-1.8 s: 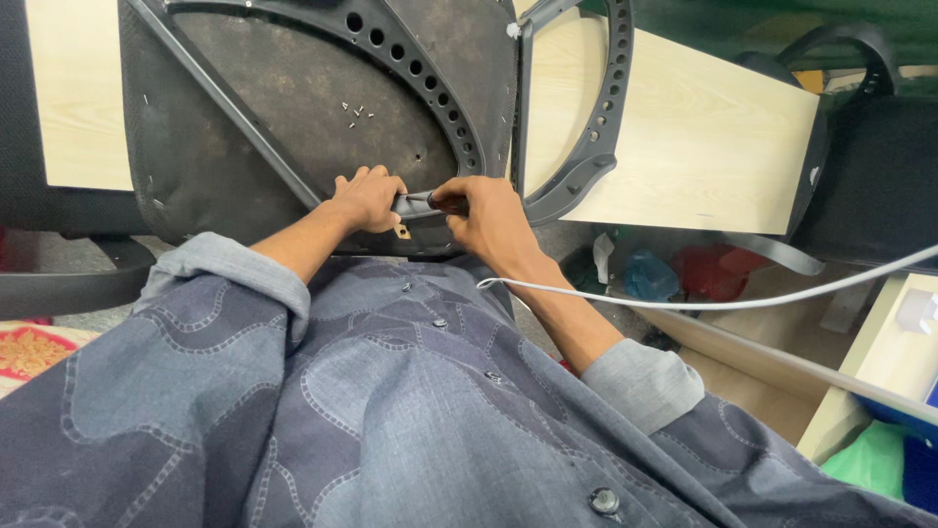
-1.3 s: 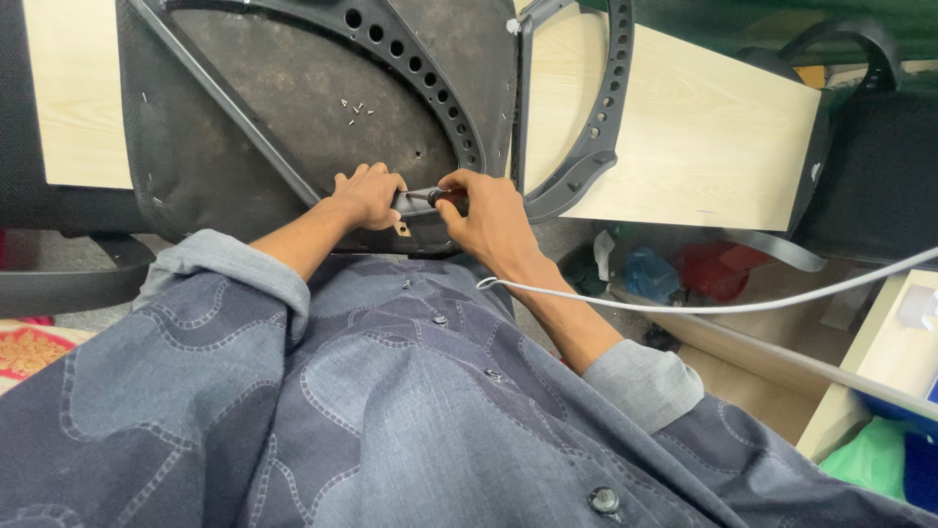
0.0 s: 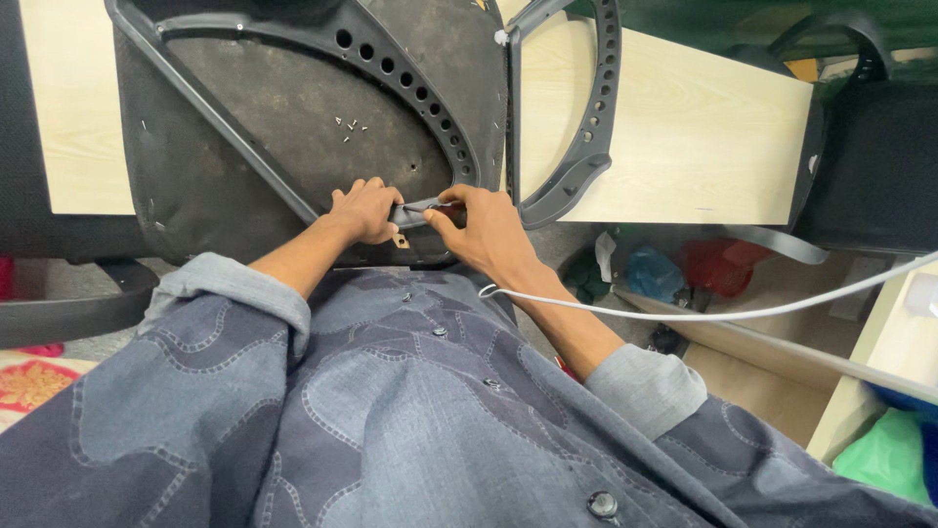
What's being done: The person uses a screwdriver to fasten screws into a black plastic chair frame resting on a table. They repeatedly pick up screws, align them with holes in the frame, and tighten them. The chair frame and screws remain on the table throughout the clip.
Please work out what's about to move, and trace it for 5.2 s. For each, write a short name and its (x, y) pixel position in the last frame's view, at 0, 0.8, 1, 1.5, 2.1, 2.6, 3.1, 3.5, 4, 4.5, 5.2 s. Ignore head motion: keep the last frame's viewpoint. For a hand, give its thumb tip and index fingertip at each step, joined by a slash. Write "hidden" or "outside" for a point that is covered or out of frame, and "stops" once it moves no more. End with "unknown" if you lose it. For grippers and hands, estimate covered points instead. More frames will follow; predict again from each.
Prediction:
screwdriver with dark red handle: (446, 211) (445, 217) (437, 220) (434, 193) (433, 194) stops
right hand: (431, 215)/(441, 203) (433, 214)/(445, 185) (435, 218)/(457, 174) (431, 209)/(430, 175) (429, 204)/(422, 188) (423, 191)/(437, 182) (422, 204)/(428, 182) (434, 206)/(436, 178) (424, 189)/(434, 182) (421, 207)/(431, 180) (421, 210)/(428, 189)

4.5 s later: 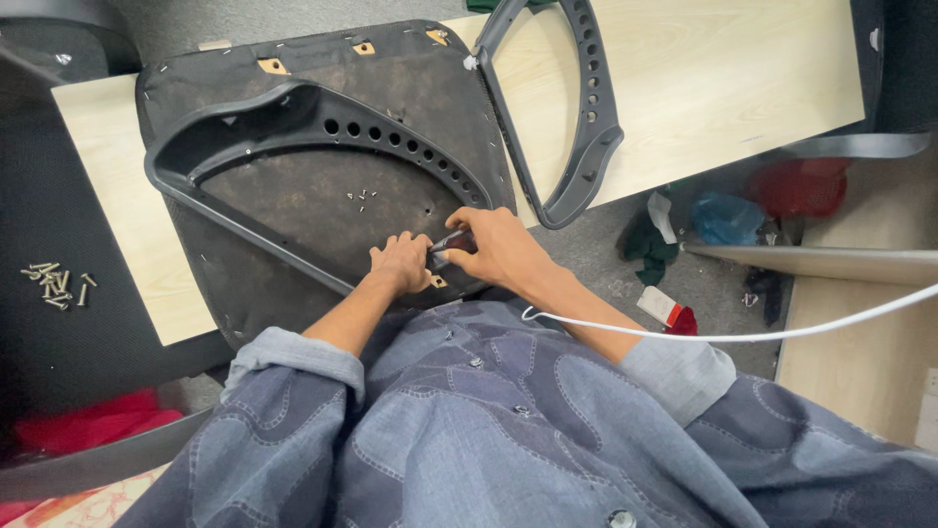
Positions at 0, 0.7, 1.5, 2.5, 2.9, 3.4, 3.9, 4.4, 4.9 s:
right hand: (449, 255)/(452, 225) (450, 257)/(452, 233) (453, 248)/(457, 223) (462, 241)/(461, 223) (462, 255)/(457, 230) (462, 250)/(449, 230) (454, 243)/(449, 227) (449, 248)/(461, 231) (458, 259)/(451, 230)

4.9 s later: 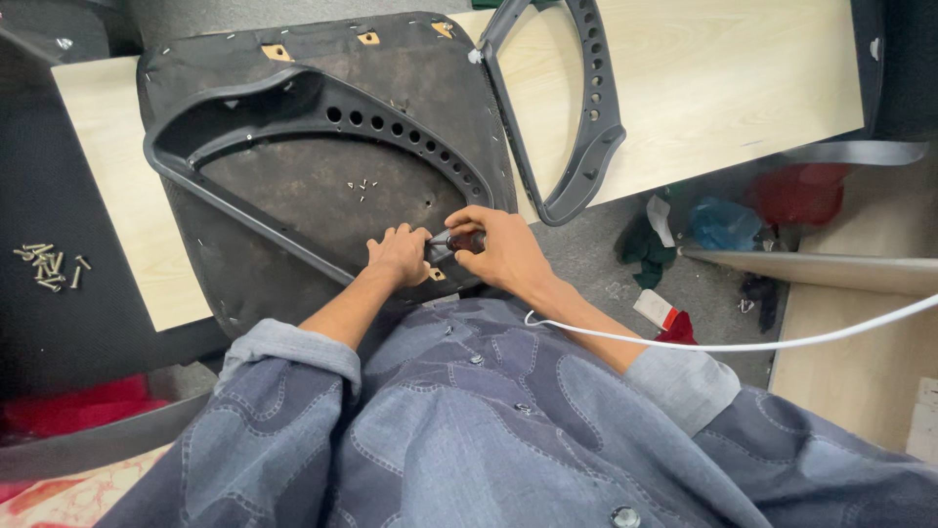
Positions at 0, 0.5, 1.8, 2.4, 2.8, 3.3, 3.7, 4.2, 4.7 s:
screwdriver with dark red handle: (463, 241) (468, 242) (462, 242) (468, 247) (497, 245) (495, 245) (471, 235) (463, 239) (461, 238)
right hand: (458, 252)/(451, 223) (461, 244)/(466, 229) (473, 250)/(452, 230) (484, 254)/(456, 221) (506, 257)/(494, 219) (495, 254)/(490, 222) (464, 237)/(467, 220) (458, 242)/(457, 226) (455, 245)/(457, 227)

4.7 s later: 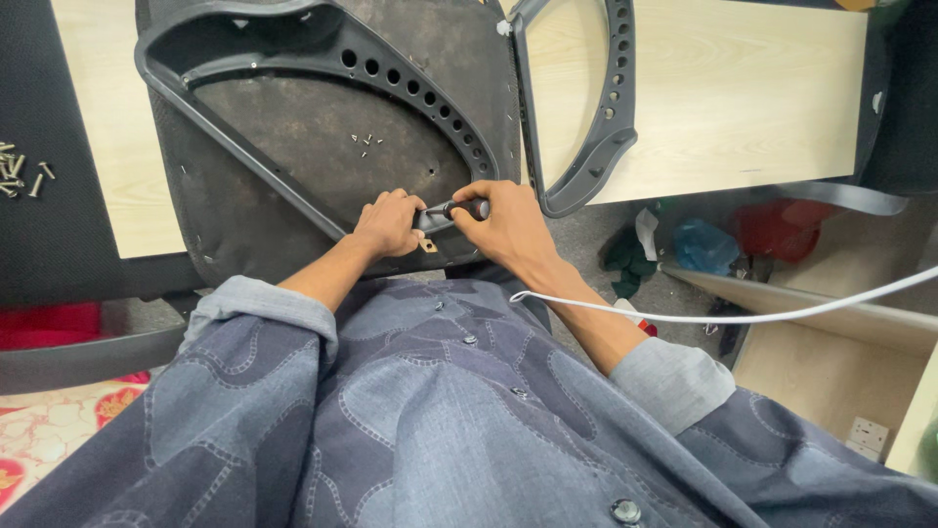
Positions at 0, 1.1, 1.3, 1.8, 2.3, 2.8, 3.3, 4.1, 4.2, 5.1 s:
left hand: (418, 238)/(422, 208) (444, 202)/(456, 215) (440, 222)/(452, 222) (441, 203)/(459, 230) (433, 209)/(454, 215) (441, 211)/(453, 217) (442, 202)/(455, 225) (441, 205)/(458, 219) (441, 202)/(456, 216) (442, 208)/(464, 222)
right hand: (455, 213)/(459, 197) (441, 227)/(451, 152) (453, 223)/(475, 200) (463, 241)/(445, 220) (456, 228)/(451, 199) (453, 230)/(458, 199) (456, 233)/(440, 198) (458, 227)/(449, 195) (461, 228)/(458, 197) (462, 233)/(457, 204)

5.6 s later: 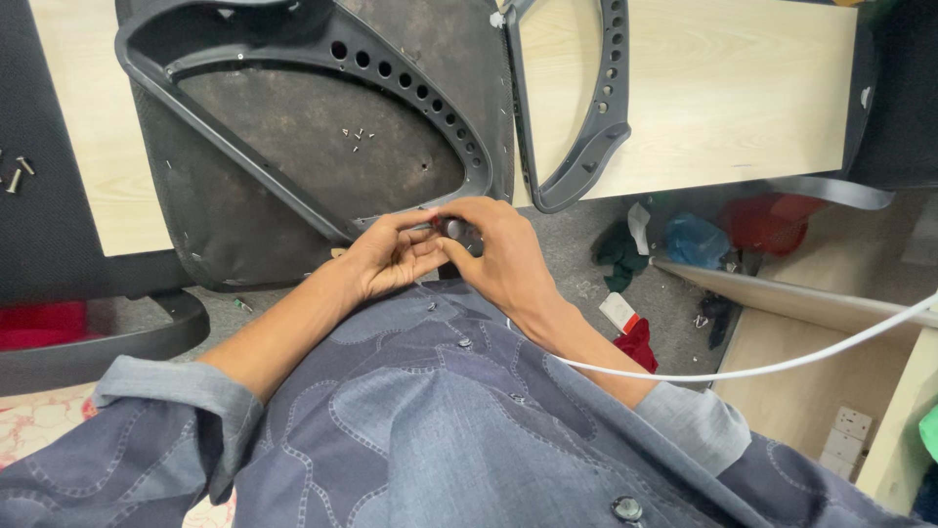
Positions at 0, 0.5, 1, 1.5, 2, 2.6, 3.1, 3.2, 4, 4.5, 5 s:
screwdriver with dark red handle: (451, 227) (451, 235) (453, 238) (452, 231) (453, 226) (455, 237) (463, 230) (459, 228) (442, 218) (438, 218) (482, 230)
left hand: (431, 210)/(443, 227) (432, 209)/(447, 229) (434, 206)/(450, 230) (428, 204)/(450, 236) (435, 227)/(447, 232) (434, 211)/(451, 237) (443, 244)/(457, 247) (442, 246)/(455, 254) (414, 238)/(408, 204) stops
right hand: (445, 244)/(438, 208) (448, 247)/(430, 221) (446, 253)/(429, 231) (445, 244)/(438, 220) (439, 235)/(450, 211) (449, 254)/(434, 223) (456, 239)/(458, 214) (456, 239)/(454, 214) (448, 210)/(451, 213) (446, 229)/(425, 200) (478, 246)/(492, 220)

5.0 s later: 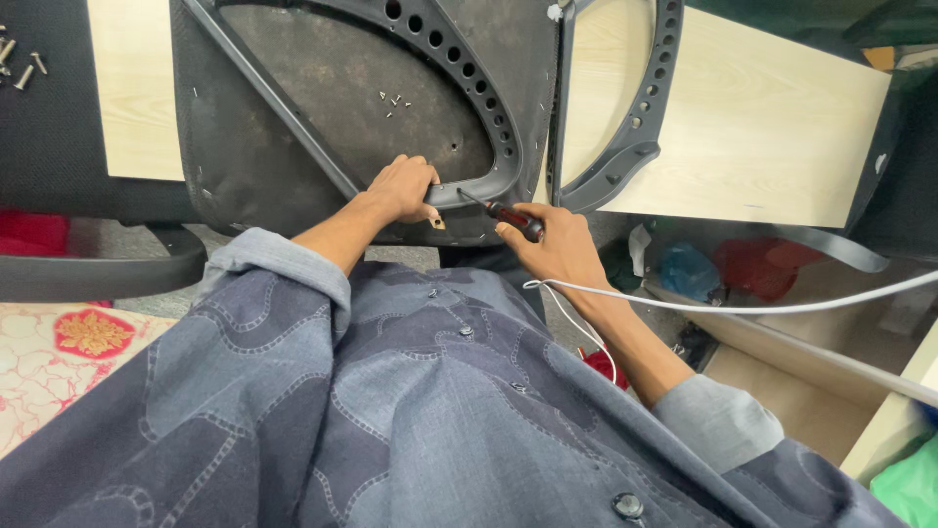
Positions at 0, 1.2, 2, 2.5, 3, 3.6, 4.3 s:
screwdriver with dark red handle: (507, 216) (484, 203) (479, 194) (478, 190) (477, 193) (476, 191) (453, 149)
right hand: (501, 228)/(517, 208) (480, 206)/(487, 192) (470, 193)/(479, 185) (480, 200)/(473, 178) (475, 201)/(478, 164) (470, 192)/(479, 179) (462, 156)/(450, 138)

